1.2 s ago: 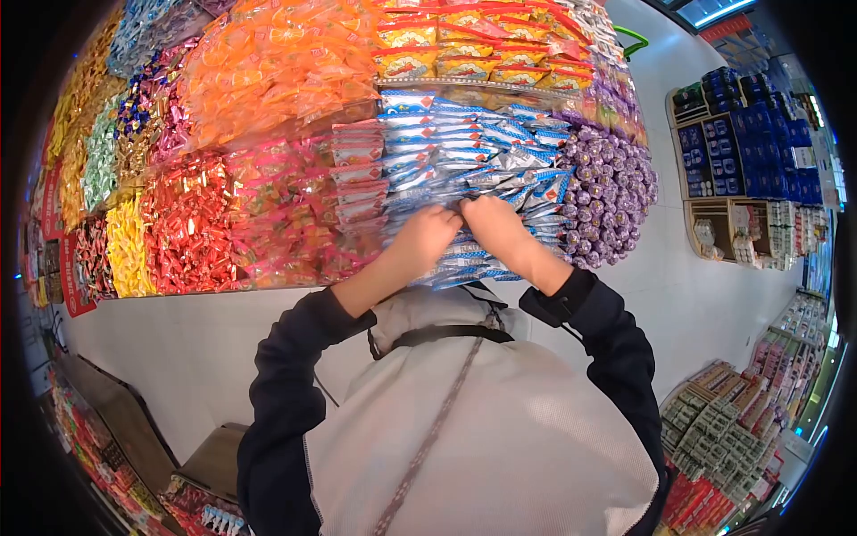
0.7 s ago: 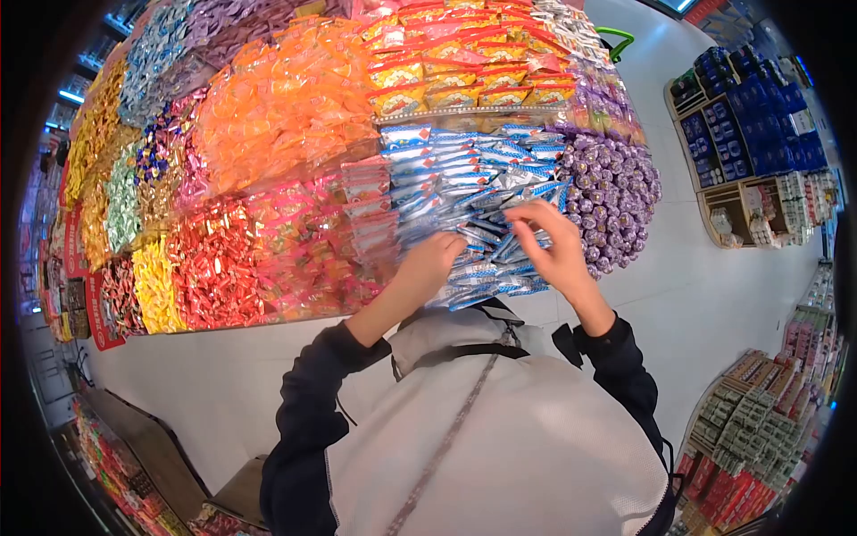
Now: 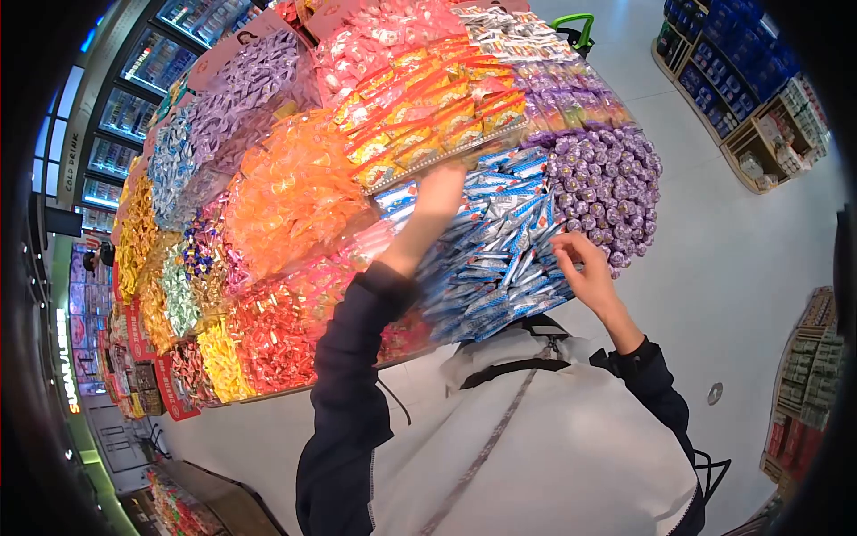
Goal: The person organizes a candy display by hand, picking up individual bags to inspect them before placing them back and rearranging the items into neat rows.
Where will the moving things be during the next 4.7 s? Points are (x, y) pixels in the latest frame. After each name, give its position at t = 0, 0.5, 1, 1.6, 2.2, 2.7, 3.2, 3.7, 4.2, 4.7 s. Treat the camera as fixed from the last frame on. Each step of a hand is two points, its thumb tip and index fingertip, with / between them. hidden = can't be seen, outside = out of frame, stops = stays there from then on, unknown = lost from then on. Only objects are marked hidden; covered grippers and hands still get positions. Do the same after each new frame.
blue and white QQ candy bag: hidden hidden hidden (532, 156) (537, 156) (531, 228) (524, 226) (535, 212) (533, 218) (532, 258)
left hand: (453, 184)/(456, 180) (455, 173)/(453, 174) (504, 161)/(503, 162) (518, 159)/(513, 161) (525, 144)/(518, 138) (515, 190)/(515, 194) (502, 189)/(507, 187) (509, 225)/(507, 204) (509, 232)/(507, 209) (513, 260)/(516, 245)
right hand: (559, 251)/(554, 242) (558, 246)/(552, 236) (581, 237)/(576, 226) (591, 239)/(587, 228) (595, 218)/(590, 204) (556, 238)/(542, 220) (547, 253)/(535, 222) (552, 246)/(545, 208) (551, 250)/(545, 210) (556, 260)/(553, 238)

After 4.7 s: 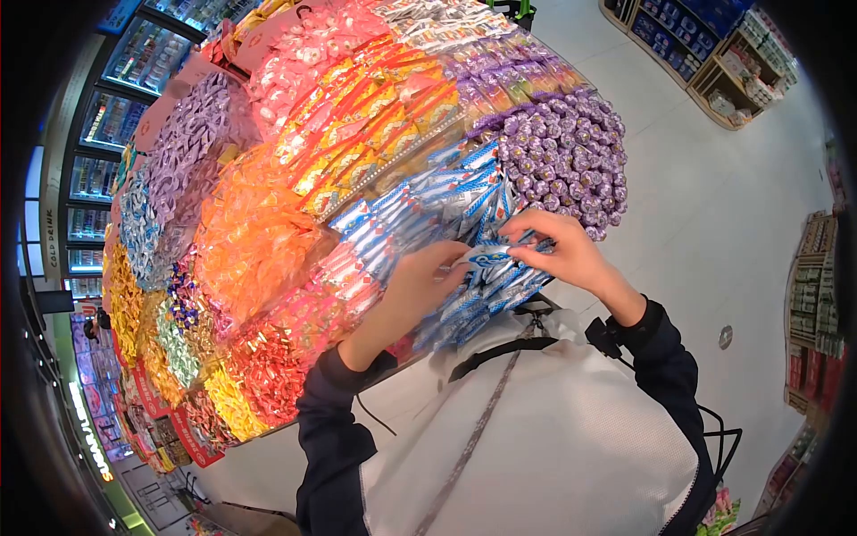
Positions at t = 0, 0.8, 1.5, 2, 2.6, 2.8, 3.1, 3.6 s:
left hand: (468, 266)/(469, 248) (423, 200)/(421, 179) (419, 204)/(416, 185) (419, 204)/(416, 186) (418, 202)/(414, 187) (418, 205)/(414, 189) (419, 208)/(416, 190) (425, 204)/(432, 183)
right hand: (513, 258)/(505, 235) (489, 139)/(477, 129) (468, 158)/(466, 156) (462, 163)/(463, 163) (464, 162)/(459, 161) (462, 160)/(461, 161) (458, 155)/(460, 154) (484, 164)/(467, 150)

